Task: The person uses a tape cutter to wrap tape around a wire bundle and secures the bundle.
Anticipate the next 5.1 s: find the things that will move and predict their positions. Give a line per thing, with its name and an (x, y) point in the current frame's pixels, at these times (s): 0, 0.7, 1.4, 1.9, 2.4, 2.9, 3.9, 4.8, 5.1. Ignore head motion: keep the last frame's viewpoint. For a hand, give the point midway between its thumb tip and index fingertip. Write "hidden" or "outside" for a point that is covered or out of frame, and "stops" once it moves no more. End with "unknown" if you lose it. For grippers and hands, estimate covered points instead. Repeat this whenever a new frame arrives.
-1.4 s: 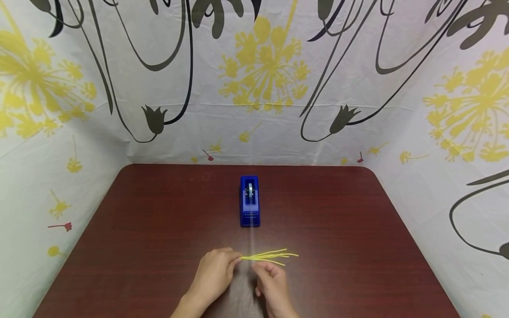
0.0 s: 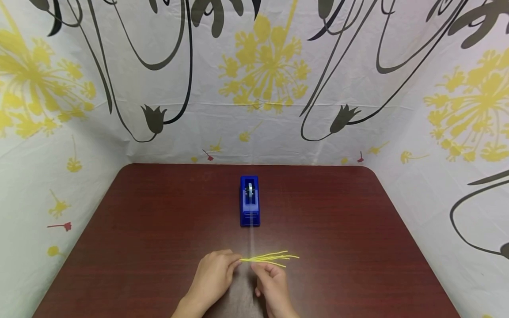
right hand: (255, 266) (254, 267) (255, 266) (256, 261) (258, 266) (254, 260) (249, 266) (257, 253) (258, 254)

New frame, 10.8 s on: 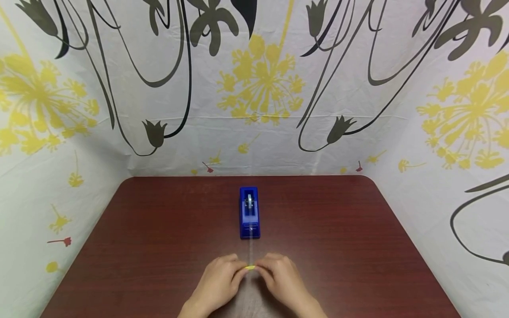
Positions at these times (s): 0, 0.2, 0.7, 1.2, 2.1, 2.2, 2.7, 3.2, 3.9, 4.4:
left hand: (253, 271) (253, 270) (252, 272) (239, 273) (231, 266) (230, 266) (228, 264) (228, 264) (252, 268) (251, 270)

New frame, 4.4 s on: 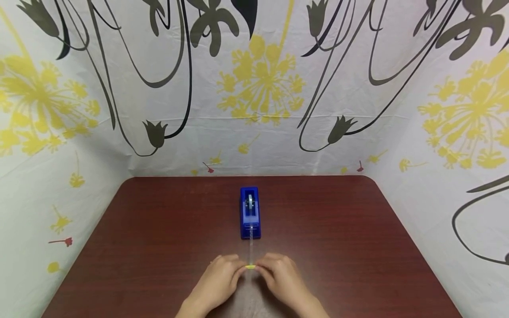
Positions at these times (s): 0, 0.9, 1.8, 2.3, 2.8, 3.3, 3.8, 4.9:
yellow wire bundle: (251, 266) (250, 262) (250, 257) stops
left hand: (252, 271) (251, 264) (252, 258) (252, 258) (252, 258) (252, 256) stops
right hand: (259, 268) (259, 263) (259, 257) (260, 259) (261, 259) (260, 257) stops

